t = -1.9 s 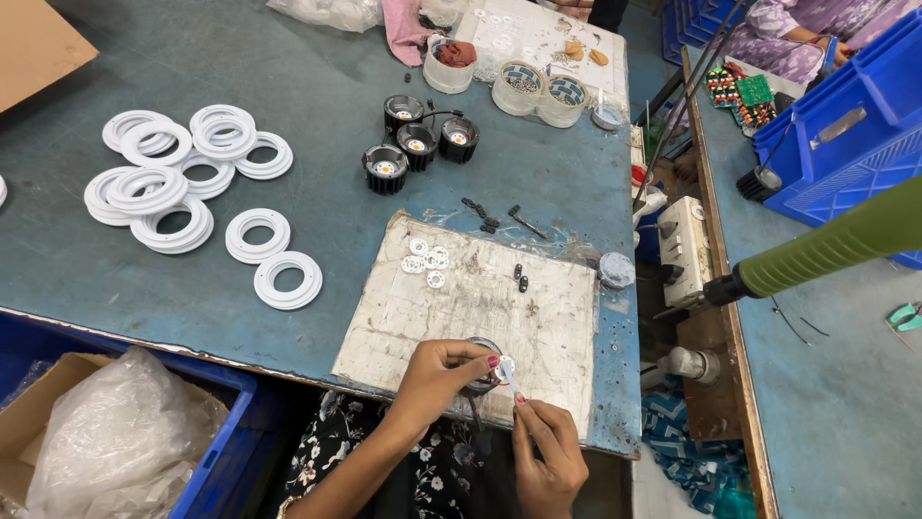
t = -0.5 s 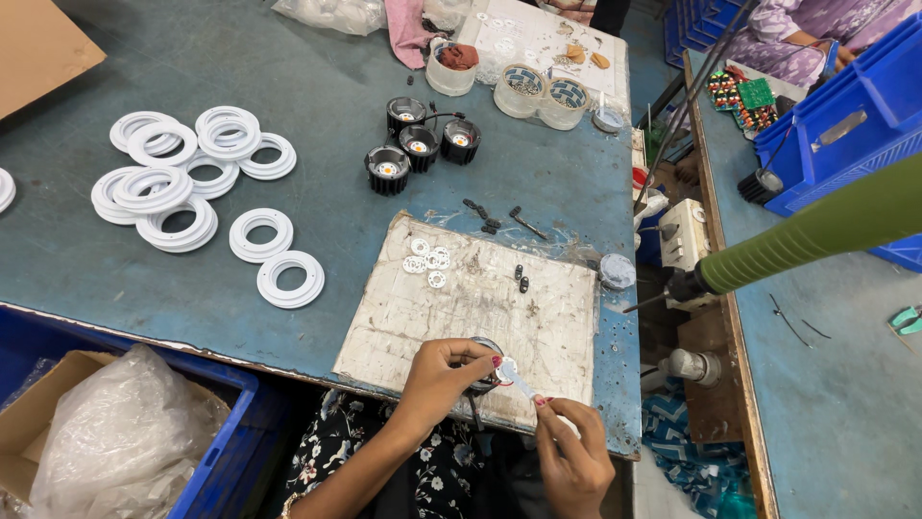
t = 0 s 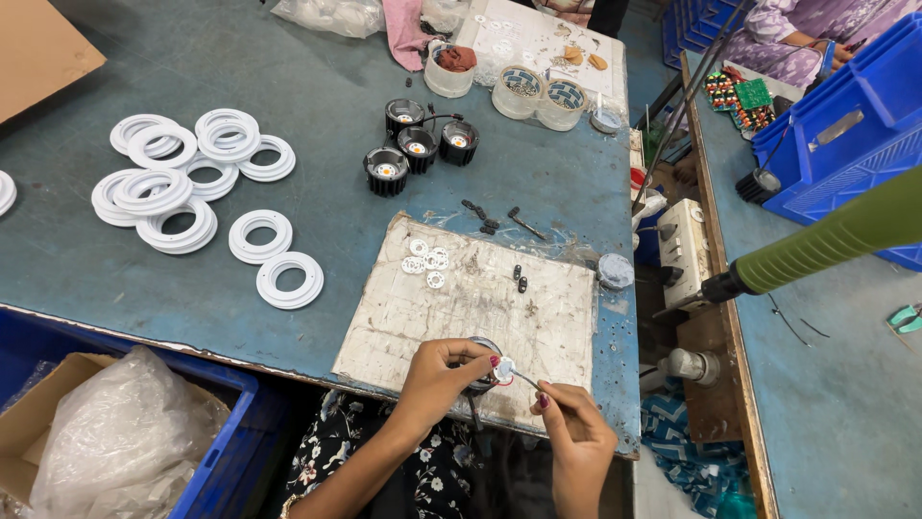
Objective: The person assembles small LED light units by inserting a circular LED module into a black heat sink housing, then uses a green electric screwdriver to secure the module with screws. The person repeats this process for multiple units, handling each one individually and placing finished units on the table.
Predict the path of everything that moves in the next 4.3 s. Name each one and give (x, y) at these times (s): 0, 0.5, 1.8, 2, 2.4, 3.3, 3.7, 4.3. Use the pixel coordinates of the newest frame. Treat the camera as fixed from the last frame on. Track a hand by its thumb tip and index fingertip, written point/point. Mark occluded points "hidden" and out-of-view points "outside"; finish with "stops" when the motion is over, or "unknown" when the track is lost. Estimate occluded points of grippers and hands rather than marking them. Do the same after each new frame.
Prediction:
round white LED module: (504, 369) (502, 370) (493, 372) (492, 368) (492, 370) (487, 370) (484, 369) (480, 366)
left hand: (493, 361)/(499, 363) (488, 363)/(494, 364) (476, 367)/(487, 361) (473, 379)/(478, 358) (475, 386)/(482, 367) (469, 383)/(475, 369) (466, 377)/(465, 367) (467, 374)/(461, 369)
right hand: (543, 402)/(541, 386) (602, 366)/(596, 357) (505, 384)/(498, 362) (508, 378)/(497, 360) (508, 374)/(495, 359) (505, 376)/(498, 364) (498, 379)/(496, 364) (494, 368)/(491, 365)

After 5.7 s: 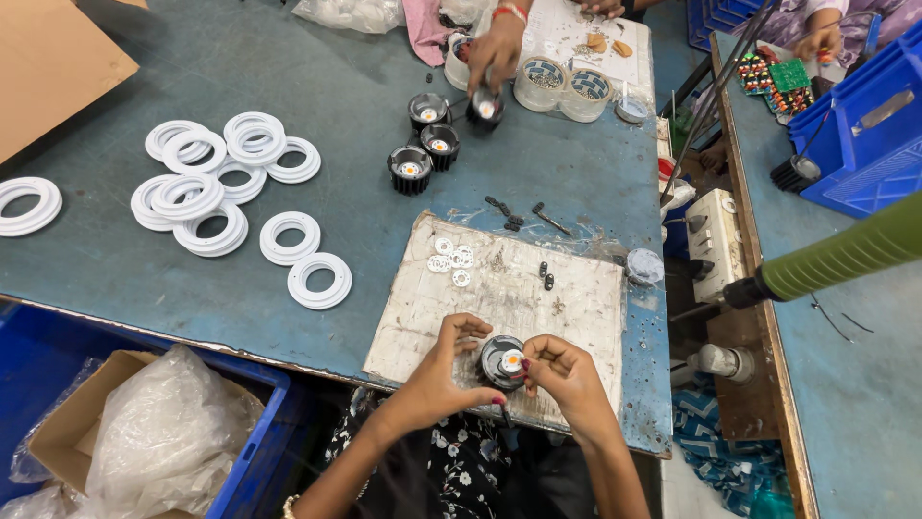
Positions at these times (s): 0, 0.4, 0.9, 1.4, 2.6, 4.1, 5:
round white LED module: (513, 360) (537, 375) (524, 386) (503, 390) (514, 392) (514, 386) (513, 394)
black heat sink housing: (501, 362) (516, 374) (520, 381) (504, 385) (510, 390) stops
left hand: (503, 400)/(479, 321) (528, 410)/(492, 340) (532, 414)/(494, 368) (518, 418)/(477, 381) (521, 429)/(492, 361) (498, 398)/(500, 376) (502, 395)/(495, 388)
right hand: (525, 363)/(521, 363) (550, 382)/(549, 378) (539, 395)/(543, 389) (514, 392)/(522, 388) (524, 395)/(526, 394) (525, 394)/(526, 390) (523, 404)/(524, 399)

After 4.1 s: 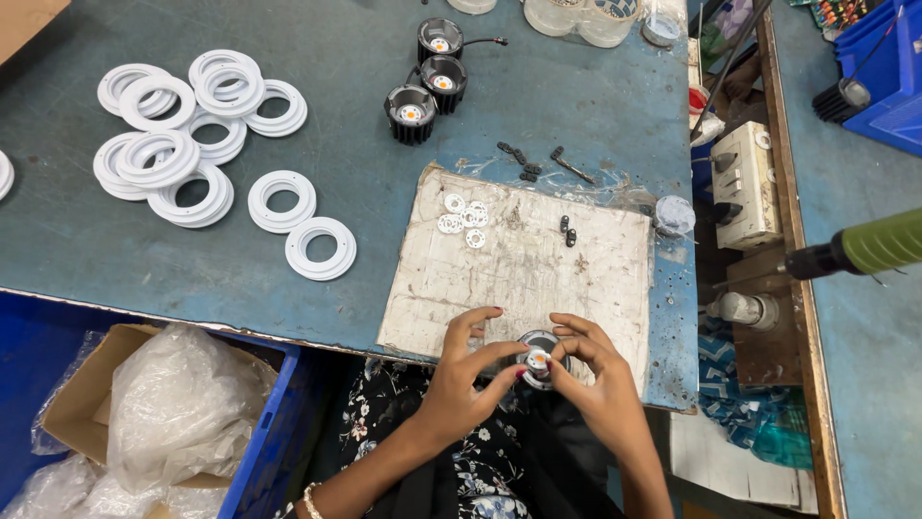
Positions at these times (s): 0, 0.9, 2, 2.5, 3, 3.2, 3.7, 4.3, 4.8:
round white LED module: (537, 360) (536, 369) (532, 368) (530, 376) hidden hidden hidden (528, 379) (534, 373)
left hand: (520, 374)/(522, 351) (525, 373)/(518, 365) (524, 374)/(511, 374) (518, 375)/(508, 359) (513, 382)/(506, 356) (511, 376)/(504, 349) (509, 376)/(505, 354) (526, 418)/(528, 364) (521, 415)/(530, 374)
right hand: (548, 367)/(550, 363) (546, 377)/(547, 371) (544, 373)/(546, 364) (544, 368)/(547, 355) (539, 371)/(537, 353) (536, 368)/(534, 353) (533, 368)/(528, 355) (531, 366)/(539, 342) (587, 339)/(586, 321)

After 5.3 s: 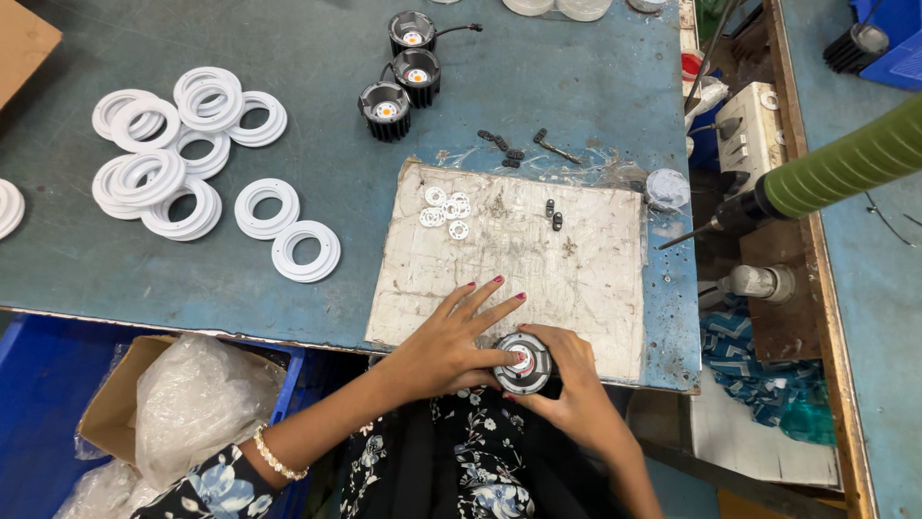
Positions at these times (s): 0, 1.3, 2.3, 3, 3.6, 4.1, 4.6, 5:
black heat sink housing: (521, 363) (515, 351) (508, 356) (505, 353) stops
small metal screw: hidden (578, 248) (578, 250) (615, 256) (652, 245) (662, 252) (649, 253) (636, 249)
right hand: (512, 400)/(524, 330) (584, 251)/(579, 245) (583, 254)/(583, 244) (620, 265)/(619, 254) (650, 248)/(658, 252) (664, 254)/(684, 261) (650, 255)/(665, 253) (719, 248)/(756, 188)

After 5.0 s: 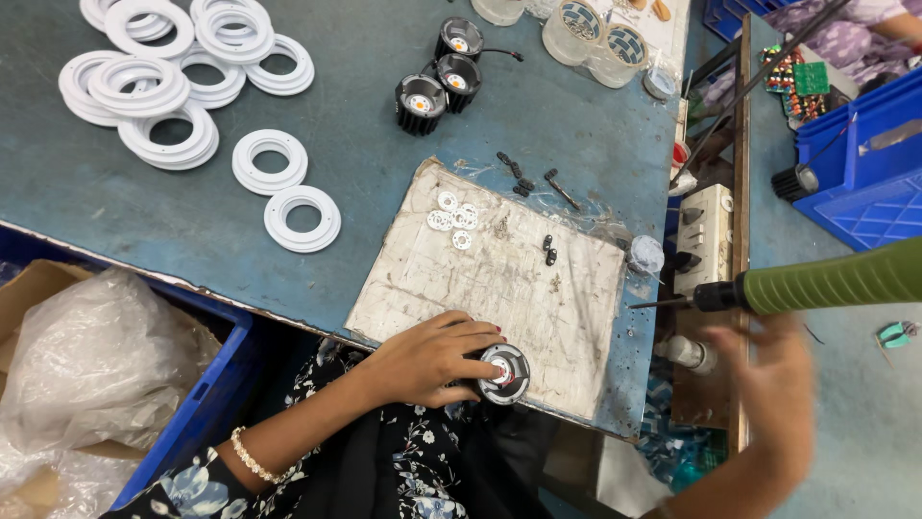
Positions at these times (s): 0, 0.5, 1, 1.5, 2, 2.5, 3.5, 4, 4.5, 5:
green electric screwdriver: (828, 283) (816, 315) (746, 393) (716, 396) (705, 397) (700, 399) (782, 327) (770, 274) (779, 293) (779, 333)
small metal screw: (632, 306) (632, 343) (518, 371) (499, 373) (496, 372) (495, 371) hidden hidden hidden hidden
left hand: (472, 403)/(498, 376) (469, 398)/(497, 371) (470, 398)/(498, 369) (471, 399)/(501, 370) (471, 398)/(501, 371) (470, 397)/(501, 368) (488, 399)/(506, 364) (496, 388)/(529, 354) (539, 323)/(530, 301) (546, 339)/(538, 331)
right hand: (708, 326)/(748, 283) outside/(869, 304) (886, 492)/(774, 359) (843, 470)/(707, 371) (784, 481)/(701, 366) (773, 482)/(689, 359) (893, 405)/(789, 304) (790, 319)/(714, 253) (841, 348)/(741, 270) outside/(807, 308)

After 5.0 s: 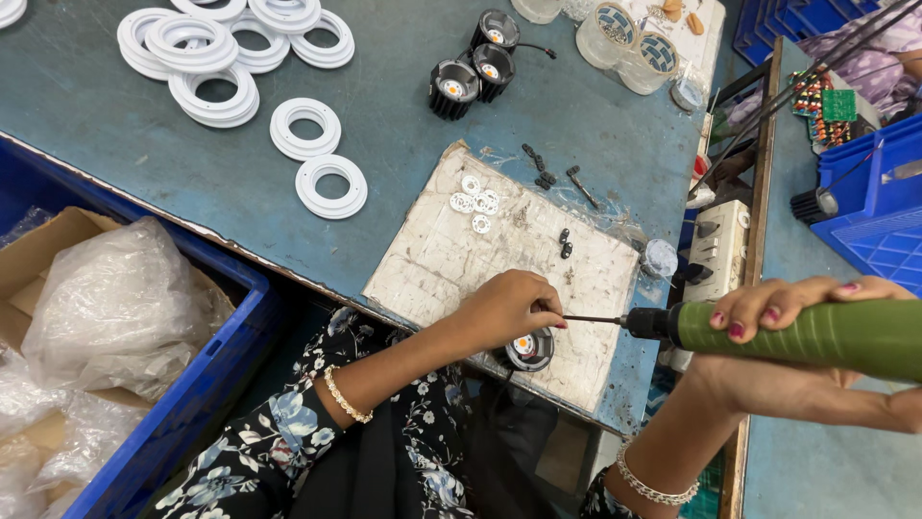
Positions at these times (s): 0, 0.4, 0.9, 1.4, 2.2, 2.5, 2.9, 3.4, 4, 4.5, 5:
green electric screwdriver: (795, 333) (787, 342) (775, 342) (772, 352) (724, 331) (710, 320) (699, 318) (699, 317) (702, 320) stops
small metal screw: (562, 317) (565, 326) (564, 335) (547, 337) (524, 317) (521, 310) (517, 309) (518, 308) hidden hidden hidden
left hand: (559, 327)/(551, 319) (565, 342)/(553, 330) (562, 346)/(554, 338) (522, 382)/(527, 343) (513, 366)/(524, 335) stops
right hand: outside/(825, 312) outside/(818, 324) outside/(820, 319) outside/(811, 333) (807, 391)/(731, 301) (784, 373)/(719, 290) (761, 383)/(709, 289) (769, 384)/(691, 286) (759, 389)/(691, 292) (765, 380)/(694, 290) (760, 373)/(692, 285)

